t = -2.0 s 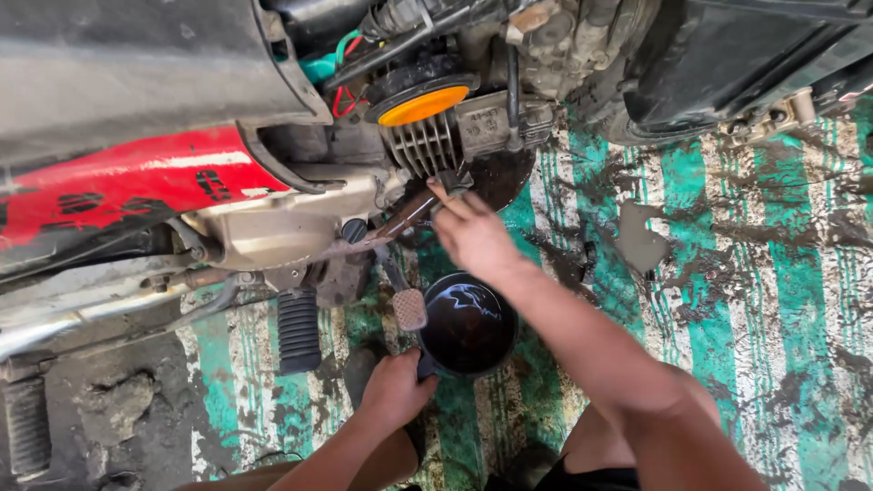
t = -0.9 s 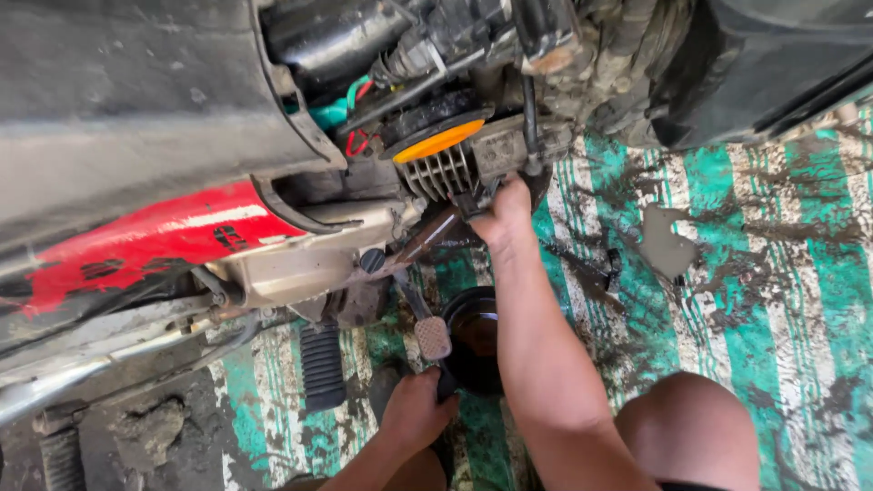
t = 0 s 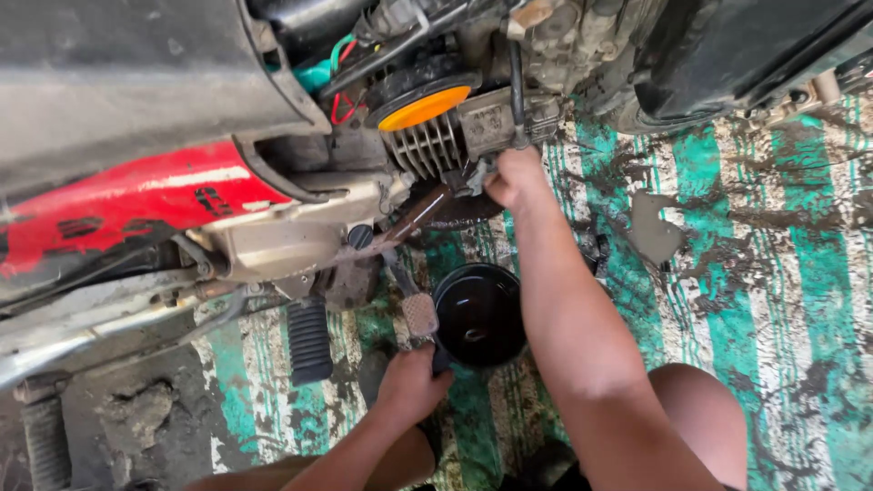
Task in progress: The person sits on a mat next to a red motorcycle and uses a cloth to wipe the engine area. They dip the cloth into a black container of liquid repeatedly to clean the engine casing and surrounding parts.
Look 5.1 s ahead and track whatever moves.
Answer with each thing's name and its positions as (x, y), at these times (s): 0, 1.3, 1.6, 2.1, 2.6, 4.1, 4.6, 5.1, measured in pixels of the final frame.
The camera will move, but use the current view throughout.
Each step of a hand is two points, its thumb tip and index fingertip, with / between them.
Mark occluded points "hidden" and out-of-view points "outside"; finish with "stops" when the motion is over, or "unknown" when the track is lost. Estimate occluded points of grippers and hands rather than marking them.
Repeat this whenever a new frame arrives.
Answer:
black plastic dipper with handle: (480, 315) (467, 317) (472, 318) (468, 308) (461, 315) (475, 309) (492, 303) (492, 300)
gray cloth rag: (479, 175) (469, 187) (481, 177) (474, 186) (457, 193) (490, 160) (495, 160) (527, 154)
left hand: (450, 374)/(433, 369) (452, 373)/(436, 366) (448, 374)/(433, 373) (446, 364)/(434, 359) (439, 367)/(426, 365) (453, 364)/(441, 358) (461, 354)/(450, 352) (461, 354)/(451, 351)
right hand: (502, 156)/(496, 144) (479, 172)/(494, 178) (488, 157)/(496, 134) (481, 178)/(484, 176) (459, 192)/(465, 186) (489, 170)/(505, 144) (499, 194)/(490, 151) (527, 190)/(516, 148)

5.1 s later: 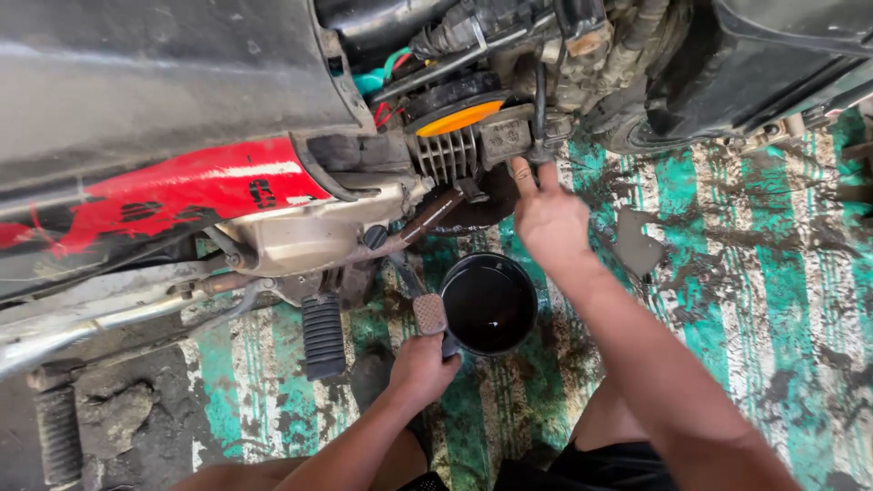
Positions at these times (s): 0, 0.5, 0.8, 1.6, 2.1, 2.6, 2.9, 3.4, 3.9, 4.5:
black plastic dipper with handle: (488, 304) (496, 307) (497, 305) (489, 313) (477, 318) (475, 318) (484, 316) (473, 318) (485, 314) (477, 319)
gray cloth rag: (529, 166) (487, 186) (475, 186) (469, 219) (507, 181) (488, 178) (499, 213) (490, 192) (520, 186) (494, 177)
left hand: (457, 356)/(447, 353) (468, 359)/(455, 353) (475, 353)/(462, 346) (466, 353)/(451, 351) (446, 370)/(432, 367) (451, 367)/(441, 359) (455, 366)/(442, 363) (445, 370)/(433, 370) (457, 364)/(443, 360) (459, 364)/(449, 359)
right hand: (528, 200)/(519, 160) (500, 212)/(499, 166) (486, 210)/(491, 164) (473, 232)/(479, 197) (513, 160)/(523, 161) (482, 209)/(493, 167) (496, 224)/(503, 197) (500, 175)/(496, 173) (532, 170)/(531, 169) (510, 157)/(500, 163)

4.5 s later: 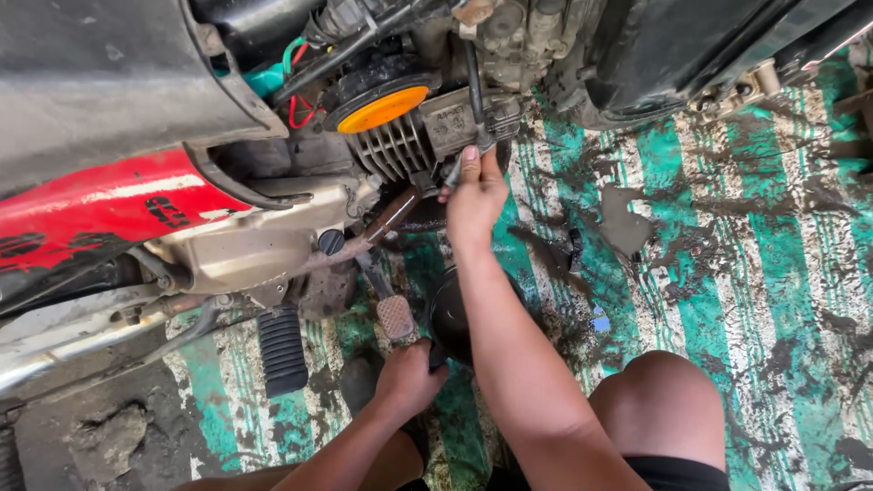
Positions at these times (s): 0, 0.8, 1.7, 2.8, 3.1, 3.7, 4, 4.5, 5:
black plastic dipper with handle: (458, 319) (500, 293) (474, 302) (472, 308) (487, 300) (490, 297) (484, 307) (484, 305) (473, 307)
gray cloth rag: (456, 172) (483, 290) (465, 182) (439, 176) (496, 186) (476, 294) (448, 189) (464, 159) (505, 168)
left hand: (443, 368)/(432, 363) (468, 347)/(456, 341) (448, 355)/(434, 353) (444, 363)/(432, 362) (461, 362)/(443, 353) (460, 352)/(446, 345) (463, 356)/(448, 347) (455, 360)/(439, 360) (444, 363)/(431, 355)
right hand: (471, 149)/(461, 156) (477, 313)/(478, 295) (472, 211)/(474, 160) (456, 204)/(447, 154) (510, 223)/(502, 184) (471, 308)/(466, 286) (456, 224)/(458, 169) (488, 200)/(468, 143) (523, 223)/(509, 168)

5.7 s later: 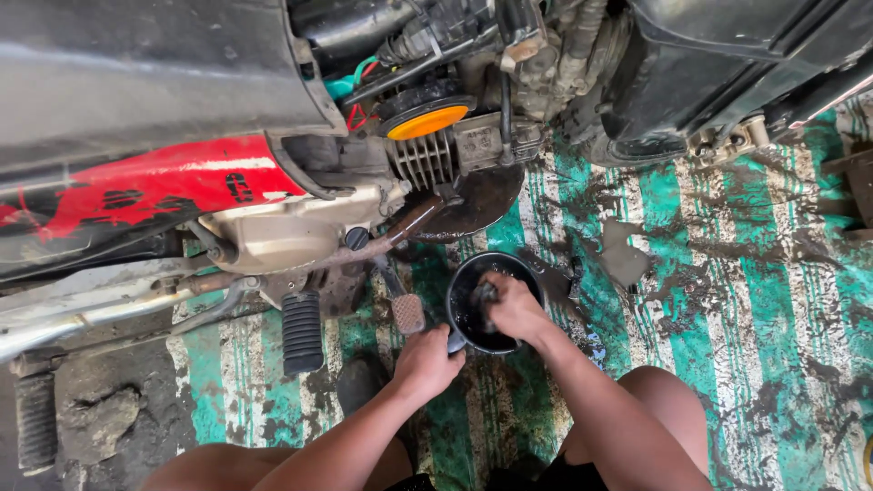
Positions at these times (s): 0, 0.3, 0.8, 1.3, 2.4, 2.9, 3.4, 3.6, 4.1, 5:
black plastic dipper with handle: (494, 303) (498, 301) (494, 305) (465, 315) (462, 325) (468, 322) (479, 318) stops
gray cloth rag: (483, 296) (498, 287) (474, 304) (466, 206) (450, 206) (444, 205) (436, 207) (426, 224) (426, 222) (447, 218)
left hand: (466, 357)/(453, 349) (471, 354)/(457, 346) (464, 356)/(448, 351) (434, 368)/(424, 361) (426, 381)/(414, 370) (430, 379)/(420, 368) (440, 375)/(430, 363) stops
right hand: (485, 312)/(474, 299) (488, 282)/(492, 305) (460, 306)/(465, 308) (458, 204)/(463, 188) (463, 223)/(447, 215) (454, 235)/(432, 216) (449, 237)/(427, 212) (446, 245)/(423, 211) (440, 257)/(415, 243) (435, 247)/(419, 221)

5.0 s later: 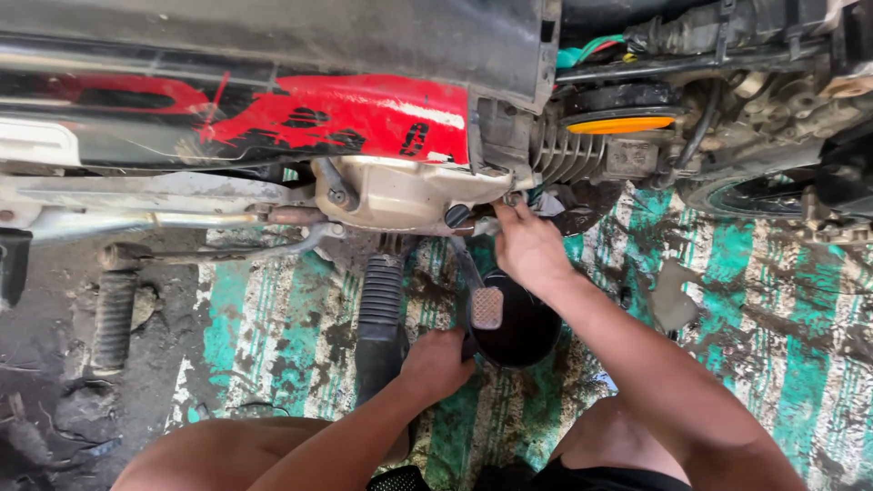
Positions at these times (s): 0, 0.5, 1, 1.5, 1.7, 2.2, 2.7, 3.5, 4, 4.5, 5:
black plastic dipper with handle: (514, 319) (524, 321) (520, 318) (521, 325) (526, 317) (534, 306) (555, 311) (575, 345) stops
gray cloth rag: (525, 213) (513, 214) (524, 213) (531, 204) (540, 207) (565, 283) (539, 312) (565, 315) (568, 238) (544, 190) (545, 186)
left hand: (470, 363)/(459, 349) (482, 368)/(469, 354) (478, 366)/(469, 353) (479, 371)/(466, 356) (482, 363)/(470, 348) (499, 346)/(487, 326) (520, 352)/(507, 342) (507, 398)/(510, 346) (371, 430)/(394, 402) (349, 403)/(358, 394) (368, 412)/(378, 384)
right hand: (503, 238)/(493, 207) (535, 229)/(535, 192) (542, 239)/(534, 189) (513, 235)/(513, 207) (555, 225)/(538, 195) (586, 292)/(580, 293) (528, 302)/(540, 282) (531, 329)/(568, 302) (566, 247)/(584, 227) (561, 172)/(555, 177) (555, 182)/(542, 171)

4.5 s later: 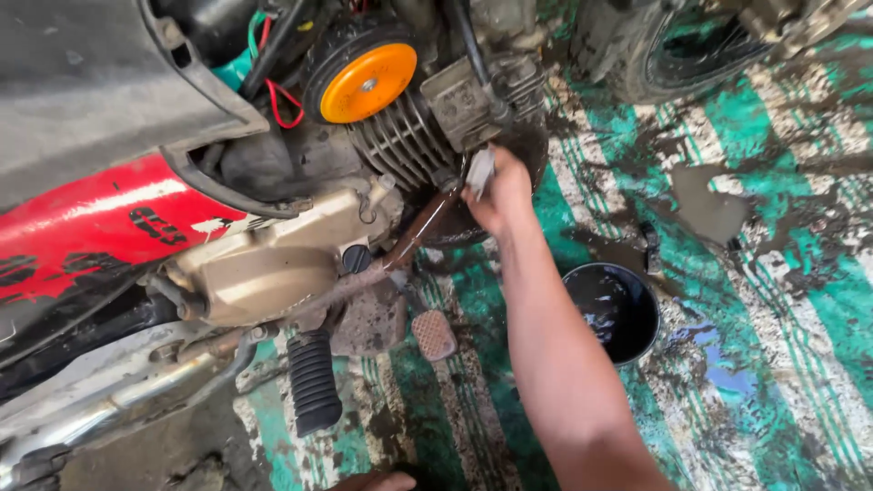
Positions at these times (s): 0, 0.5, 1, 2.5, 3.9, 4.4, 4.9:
gray cloth rag: (479, 172) (481, 167) (474, 179) (484, 154) (478, 153) (546, 221) (591, 282)
left hand: (398, 489)/(413, 473) outside/(416, 455) outside/(413, 454) outside/(407, 453) outside/(401, 445) outside/(428, 456) outside/(453, 469)
right hand: (485, 145)/(480, 154) (489, 157)/(467, 155) (482, 172)/(488, 156) (496, 125)/(503, 113) (482, 116)/(471, 122) (586, 220)/(542, 187) (587, 309)/(587, 282)

